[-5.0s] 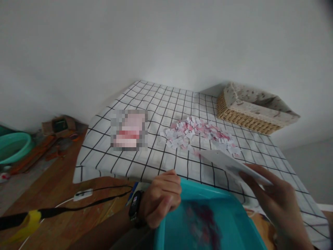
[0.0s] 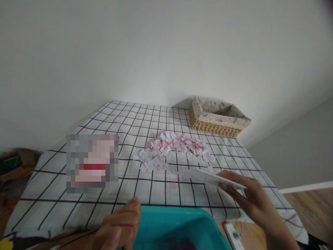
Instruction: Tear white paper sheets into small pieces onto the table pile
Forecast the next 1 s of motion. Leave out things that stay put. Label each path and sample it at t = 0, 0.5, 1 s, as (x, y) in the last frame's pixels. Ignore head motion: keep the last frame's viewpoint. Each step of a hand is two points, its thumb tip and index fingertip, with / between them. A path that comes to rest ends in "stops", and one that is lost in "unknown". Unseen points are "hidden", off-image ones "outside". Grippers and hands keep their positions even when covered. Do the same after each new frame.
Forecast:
white flat scraper card: (209, 178) (212, 181) (208, 196)
teal plastic basin: (177, 231) (176, 242) outside
right hand: (219, 184)/(214, 185) (220, 185)/(214, 184) (217, 199)/(204, 197)

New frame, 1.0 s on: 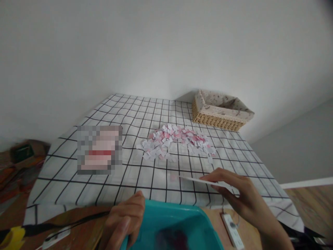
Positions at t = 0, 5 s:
white flat scraper card: (206, 183) (203, 166)
teal plastic basin: (173, 228) (173, 203)
left hand: (128, 215)/outside (123, 204)/(126, 229)
right hand: (214, 185)/(202, 184) (212, 170)/(206, 171)

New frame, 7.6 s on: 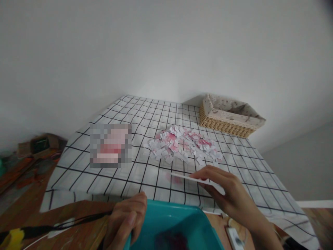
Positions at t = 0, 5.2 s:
white flat scraper card: (198, 181) (224, 177)
right hand: (203, 182)/(191, 182) (233, 183)/(231, 186)

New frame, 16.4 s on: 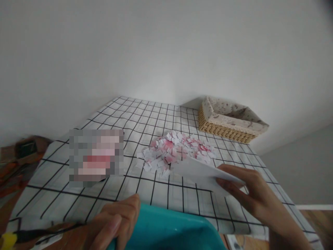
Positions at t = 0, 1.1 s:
white flat scraper card: (206, 175) (217, 211)
teal plastic basin: (172, 231) outside
left hand: (117, 213)/outside (121, 249)/outside
right hand: (214, 179)/(215, 188) (219, 214)/(216, 224)

